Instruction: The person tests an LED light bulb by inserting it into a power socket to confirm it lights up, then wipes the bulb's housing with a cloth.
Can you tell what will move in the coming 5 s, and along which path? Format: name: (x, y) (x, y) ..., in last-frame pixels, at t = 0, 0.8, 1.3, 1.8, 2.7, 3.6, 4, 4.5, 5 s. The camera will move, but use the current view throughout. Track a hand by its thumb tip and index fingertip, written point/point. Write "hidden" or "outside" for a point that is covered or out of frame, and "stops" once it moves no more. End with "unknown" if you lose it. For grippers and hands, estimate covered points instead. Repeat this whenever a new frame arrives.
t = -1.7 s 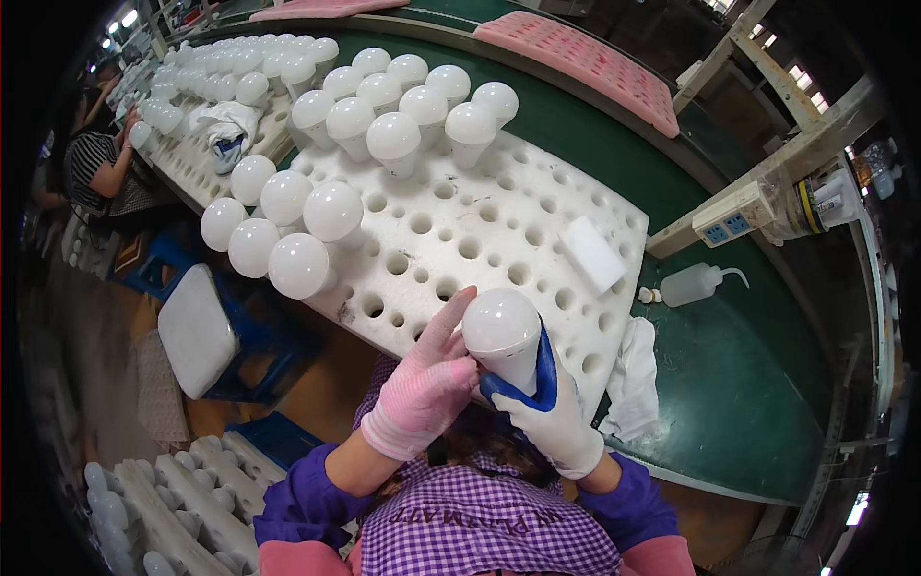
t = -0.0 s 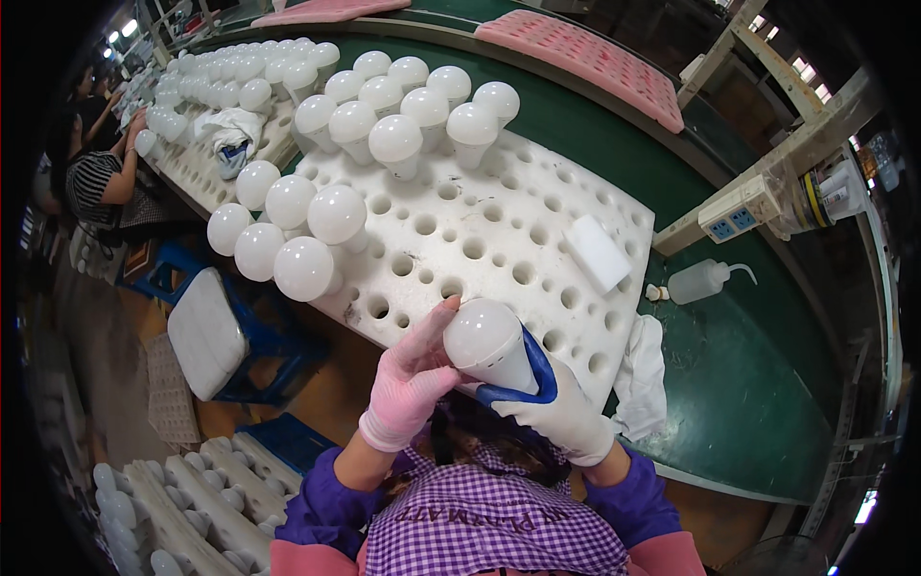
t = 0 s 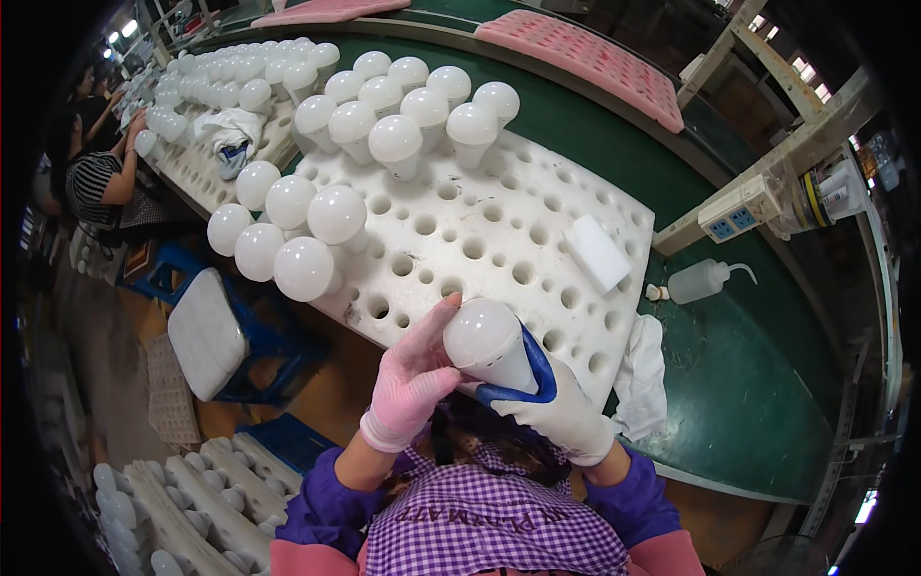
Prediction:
white LED light bulb: (491, 347) (482, 348) (475, 353) (481, 353) (475, 350) (476, 352) (467, 358) (475, 355) (477, 356)
left hand: (460, 381)/(450, 293) (465, 367)/(451, 295) (470, 357)/(455, 299) (461, 381)/(454, 303) (461, 371)/(451, 301) (452, 367)/(454, 303) (452, 347)/(450, 295) (456, 344)/(457, 303) (457, 355)/(460, 305)
right hand: (481, 401)/(498, 317) (490, 399)/(483, 329) (485, 400)/(476, 336) (498, 396)/(479, 352) (474, 403)/(483, 328) (473, 405)/(487, 323) (462, 401)/(488, 325) (466, 399)/(490, 322) (470, 401)/(489, 327)

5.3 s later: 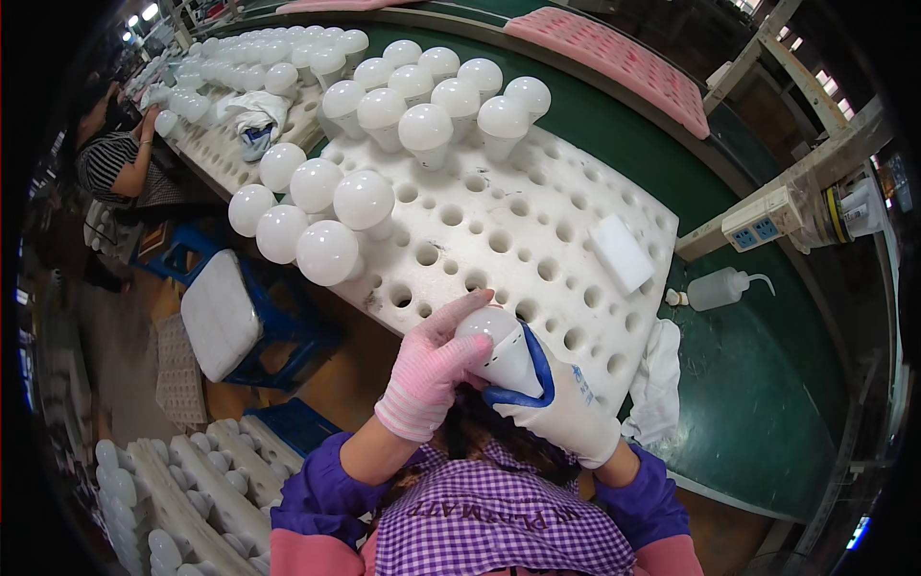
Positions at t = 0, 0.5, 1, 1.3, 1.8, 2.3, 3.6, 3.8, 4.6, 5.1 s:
white LED light bulb: (498, 350) (500, 346) (497, 346) (498, 347) (492, 354) (491, 361) (532, 339) (531, 335) (517, 338) (510, 340)
left hand: (481, 346)/(483, 297) (475, 343)/(481, 296) (475, 346)/(479, 297) (480, 350)/(482, 298) (469, 319)/(484, 302) (477, 315)/(486, 309) (501, 360)/(510, 281) (505, 349)/(509, 280) (491, 345)/(492, 284) (493, 352)/(489, 285)
right hand: (488, 395)/(508, 323) (490, 390)/(505, 322) (486, 389)/(503, 323) (487, 395)/(501, 323) (489, 401)/(494, 328) (485, 411)/(488, 339) (570, 358)/(498, 369) (560, 357)/(503, 367) (543, 354)/(494, 366) (533, 368)/(489, 386)

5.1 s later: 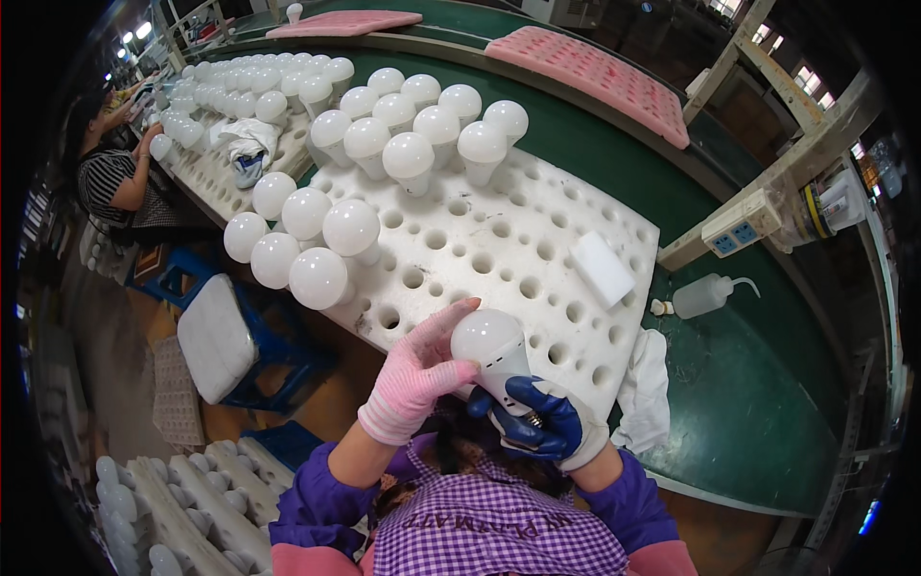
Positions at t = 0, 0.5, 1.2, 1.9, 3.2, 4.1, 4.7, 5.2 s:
white sponge block: (603, 269) (603, 269) (603, 269) (603, 269) (536, 339) (548, 313) (550, 321) (580, 304)
left hand: (477, 368)/(473, 305) (478, 363)/(475, 307) (467, 358)/(469, 300) (480, 394)/(474, 310) (501, 377)/(478, 310) (501, 372)/(480, 307) (497, 382)/(478, 311) (493, 385)/(476, 310)
right hand: (517, 382)/(477, 401) (500, 385)/(478, 380) (504, 382)/(473, 395) (520, 385)/(515, 356) (524, 386)/(513, 339) (524, 357)/(522, 321) (523, 357)/(514, 309) (529, 336)/(526, 297)

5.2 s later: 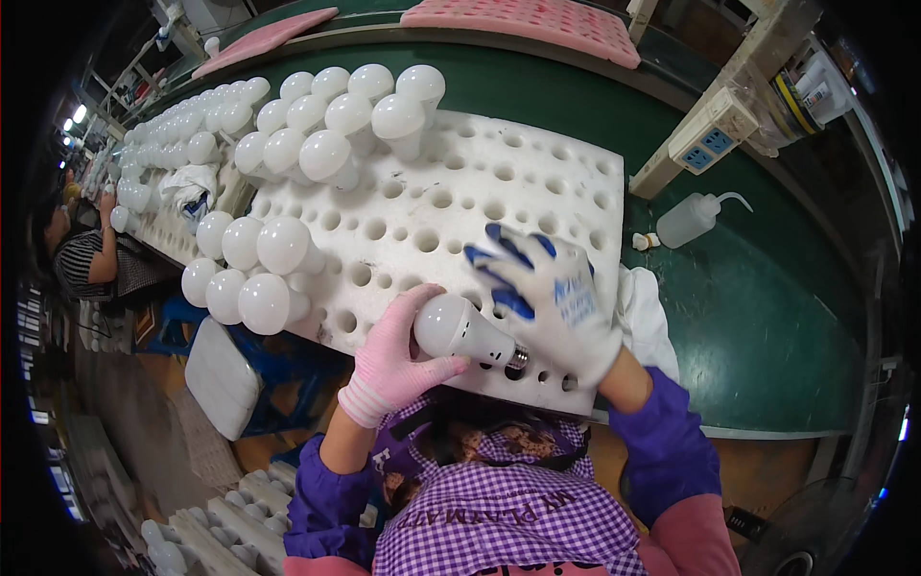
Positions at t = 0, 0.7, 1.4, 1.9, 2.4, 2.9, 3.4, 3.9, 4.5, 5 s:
white LED light bulb: (462, 331) (481, 335) (464, 344) (467, 341) (470, 340) (458, 344) (455, 346) (463, 341) (449, 347) (458, 367)
white sponge block: (535, 262) (523, 229) stops
left hand: (465, 367)/(433, 291) (464, 386)/(440, 284) (455, 373)/(430, 290) (449, 361)/(432, 289) (448, 357)/(435, 289) (441, 366)/(430, 290) (439, 373)/(431, 300) (447, 368)/(439, 292) (435, 367)/(431, 294) (445, 404)/(454, 327)
right hand: (490, 308)/(476, 267) (491, 391)/(487, 300) (473, 396)/(491, 302) (472, 395)/(493, 303) (473, 392)/(498, 301) (474, 391)/(491, 297) (458, 403)/(474, 318) (471, 389)/(497, 297) (472, 401)/(488, 311) (484, 410)/(475, 326)

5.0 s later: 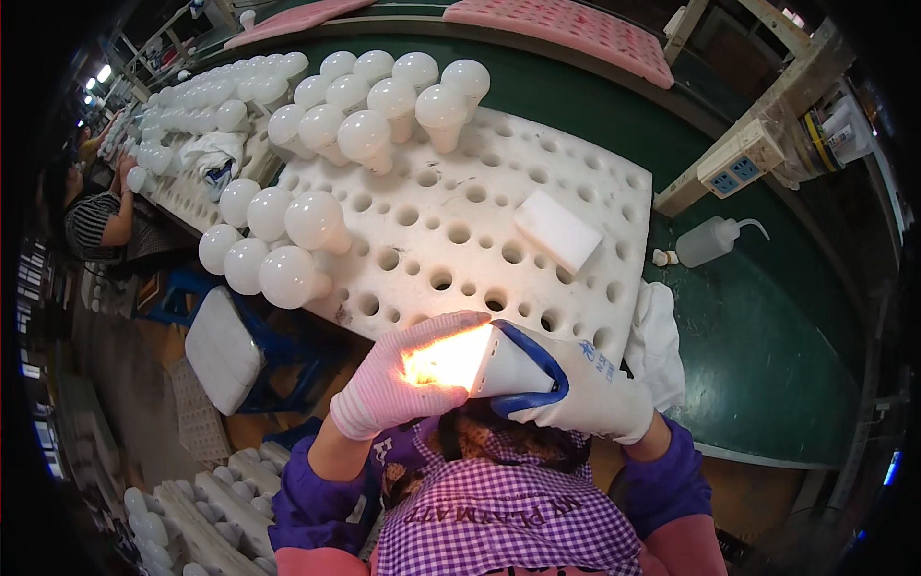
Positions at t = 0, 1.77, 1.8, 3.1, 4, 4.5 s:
white LED light bulb: (482, 360) (478, 370) (478, 368) (480, 345) (472, 339) (469, 336)
left hand: (468, 395)/(481, 319) (473, 400)/(494, 337) (471, 395)/(491, 334) (465, 390)/(463, 301) (459, 370)/(459, 287) (459, 365)/(458, 287)
right hand: (502, 406)/(500, 322) (502, 413)/(493, 324) (501, 413)/(491, 325) (533, 358)/(520, 318) (531, 337)/(520, 316) (527, 332)/(516, 318)

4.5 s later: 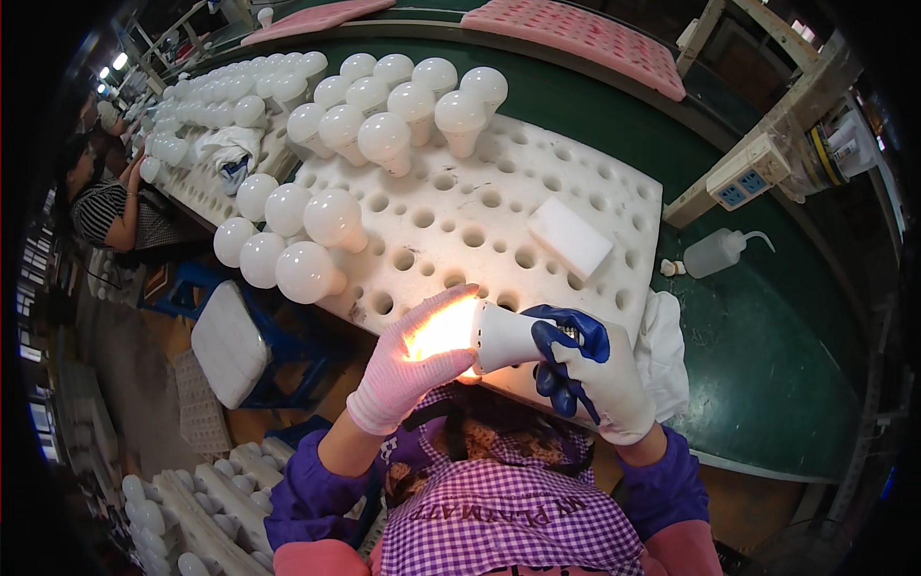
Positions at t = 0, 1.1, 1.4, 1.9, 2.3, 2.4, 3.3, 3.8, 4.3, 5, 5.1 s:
left hand: (472, 365)/(472, 290) (468, 378)/(462, 290) (469, 370)/(465, 290) (455, 349)/(464, 300) (471, 395)/(463, 292) (471, 391)/(459, 291) (467, 363)/(468, 297) (467, 338)/(466, 287) stops
right hand: (539, 334)/(528, 321) (537, 329)/(524, 319) (540, 331)/(525, 321) (552, 324)/(523, 312) (543, 338)/(527, 310) (545, 342)/(528, 309) (532, 353)/(532, 318) (519, 363)/(532, 317) (524, 359)/(533, 312) (513, 365)/(533, 320) (513, 367)/(532, 320)

